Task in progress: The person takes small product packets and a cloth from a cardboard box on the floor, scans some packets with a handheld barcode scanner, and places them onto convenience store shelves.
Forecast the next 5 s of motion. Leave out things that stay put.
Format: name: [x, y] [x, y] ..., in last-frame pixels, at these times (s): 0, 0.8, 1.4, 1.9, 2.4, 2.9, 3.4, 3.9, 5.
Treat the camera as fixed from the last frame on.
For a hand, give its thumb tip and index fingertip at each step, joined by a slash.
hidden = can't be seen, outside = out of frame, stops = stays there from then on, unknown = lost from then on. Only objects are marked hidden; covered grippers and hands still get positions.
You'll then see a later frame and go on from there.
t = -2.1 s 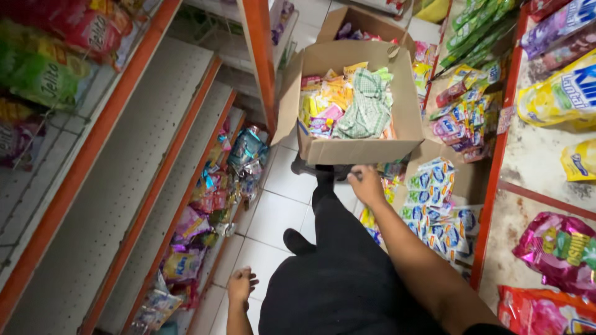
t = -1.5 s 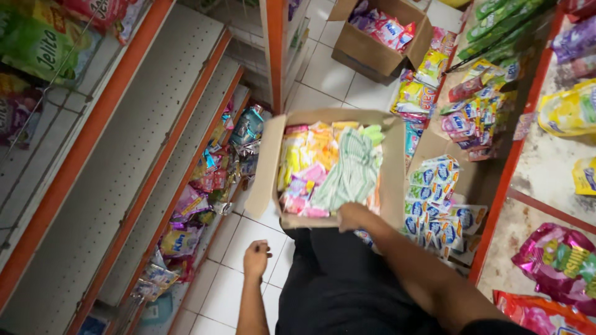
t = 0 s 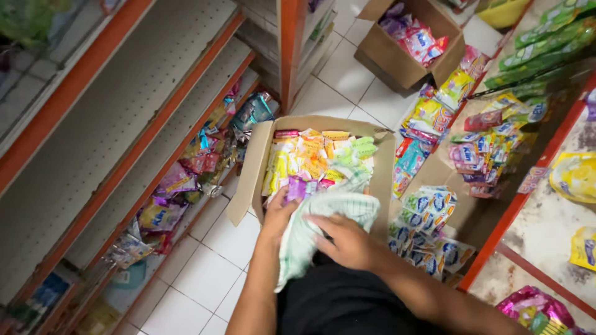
green checked cloth: [321, 219] [266, 265] [255, 260] [273, 231] [324, 207] [330, 195] stops
purple Jelita soap packet: [296, 189] [256, 247] [233, 255] [243, 235] [269, 206] [292, 202] [272, 199] [271, 211] [236, 273]
black handheld barcode scanner: hidden hidden hidden hidden hidden hidden hidden [381, 78] [285, 246]
left hand: [299, 197]/[298, 183] [254, 242]/[256, 224] [226, 260]/[237, 245] [230, 243]/[239, 226] [255, 200]/[260, 188] [290, 203]/[286, 192] [258, 200]/[259, 190] [247, 206]/[257, 199] [212, 268]/[225, 255]
right hand: [319, 242]/[309, 217] [285, 231]/[278, 207] [256, 276]/[252, 248] [260, 252]/[264, 222] [347, 197]/[347, 173] outside outside [380, 114]/[377, 91] [313, 267]/[288, 250]

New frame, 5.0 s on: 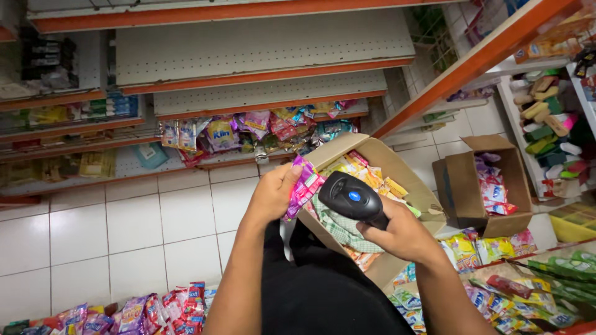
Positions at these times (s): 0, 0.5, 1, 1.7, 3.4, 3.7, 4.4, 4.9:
purple Jelita soap packet: [303, 187] [316, 199] [314, 193] [293, 188] [332, 81] [348, 22] outside hidden
black handheld barcode scanner: [354, 199] [363, 172] [369, 179] [368, 192] hidden hidden hidden hidden
left hand: [300, 167]/[304, 172] [324, 221]/[327, 191] [317, 215]/[321, 184] [297, 190]/[298, 174] [315, 70]/[319, 68] [324, 11]/[322, 7] outside [252, 57]/[246, 48]
right hand: [358, 228]/[352, 203] [343, 199]/[348, 179] [359, 211]/[361, 204] [373, 217]/[378, 189] [542, 76]/[579, 55] [353, 44]/[363, 25] outside [388, 129]/[389, 127]

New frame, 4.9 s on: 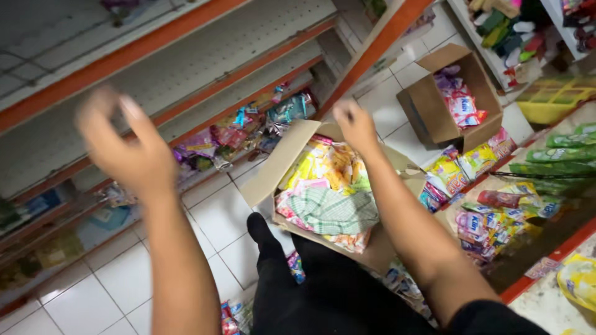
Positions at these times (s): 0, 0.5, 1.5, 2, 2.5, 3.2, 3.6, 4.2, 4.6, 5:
green checked cloth: [335, 210] [335, 210] [335, 210] [334, 216] [321, 223] [328, 190] [314, 205] [355, 225] stops
yellow Harmony soap packet: hidden hidden [333, 196] [314, 204] [294, 214] [322, 220] [312, 210] [298, 196] [312, 189] [300, 171]
left hand: [137, 114]/[124, 105] [304, 230]/[299, 223] [324, 209]/[313, 195] [313, 199]/[311, 198] [296, 207]/[291, 204] [303, 210]/[313, 207] [319, 211]/[315, 201] [279, 189]/[289, 186] [306, 186]/[306, 179] [281, 166]/[292, 163]
right hand: [336, 115]/[336, 111] [330, 230]/[338, 226] [337, 199]/[333, 193] [331, 215]/[342, 204] [338, 235]/[336, 225] [343, 181]/[330, 182] [320, 225]/[312, 209] [396, 168]/[399, 163] outside [456, 16]/[469, 8]

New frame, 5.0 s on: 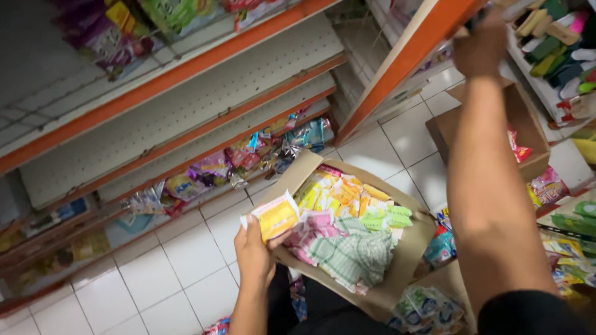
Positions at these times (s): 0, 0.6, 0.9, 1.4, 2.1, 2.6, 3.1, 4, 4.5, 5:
black handheld barcode scanner: [477, 19] [396, 208] [321, 263] [334, 241] hidden hidden hidden hidden hidden hidden
yellow Harmony soap packet: [273, 219] [265, 230] [254, 248] [246, 250] [230, 257] [215, 228] [193, 207] outside outside hidden
left hand: [250, 215]/[266, 208] [234, 236]/[261, 226] [238, 256]/[254, 234] [240, 256]/[242, 237] [201, 242]/[241, 217] [148, 240]/[221, 196] [174, 212]/[200, 189] outside outside outside
right hand: [463, 40]/[480, 30] [381, 239]/[385, 225] [321, 304]/[321, 281] [340, 275]/[342, 251] [440, 34]/[444, 21] [448, 12]/[450, 2] [500, 39]/[506, 30] outside outside outside

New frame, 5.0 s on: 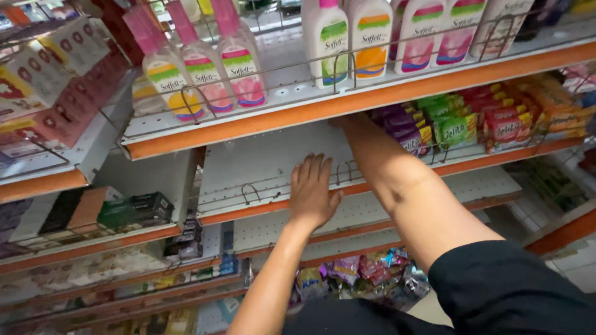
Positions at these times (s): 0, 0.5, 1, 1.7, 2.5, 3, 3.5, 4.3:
left hand: [339, 194]/[328, 157] [401, 241]/[397, 222] outside outside outside outside outside outside
right hand: [317, 111]/[324, 101] [432, 272]/[429, 266] outside outside outside outside outside outside

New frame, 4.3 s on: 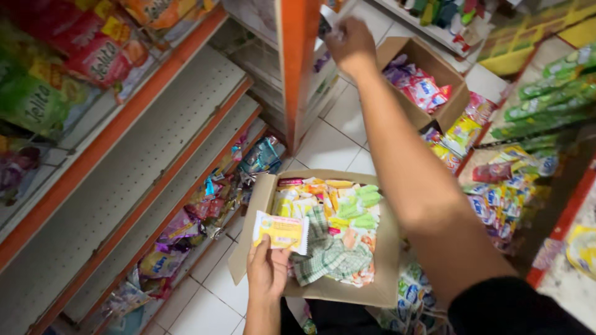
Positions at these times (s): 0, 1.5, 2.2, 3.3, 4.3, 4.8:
yellow Harmony soap packet: [281, 232] [270, 224] [246, 256] [124, 231] outside hidden
left hand: [265, 237]/[270, 223] [246, 239]/[253, 213] [226, 238]/[244, 224] [136, 254]/[118, 228] outside outside
right hand: [330, 43]/[340, 31] [312, 277]/[314, 263] [313, 31]/[311, 9] [223, 167]/[216, 140] outside outside

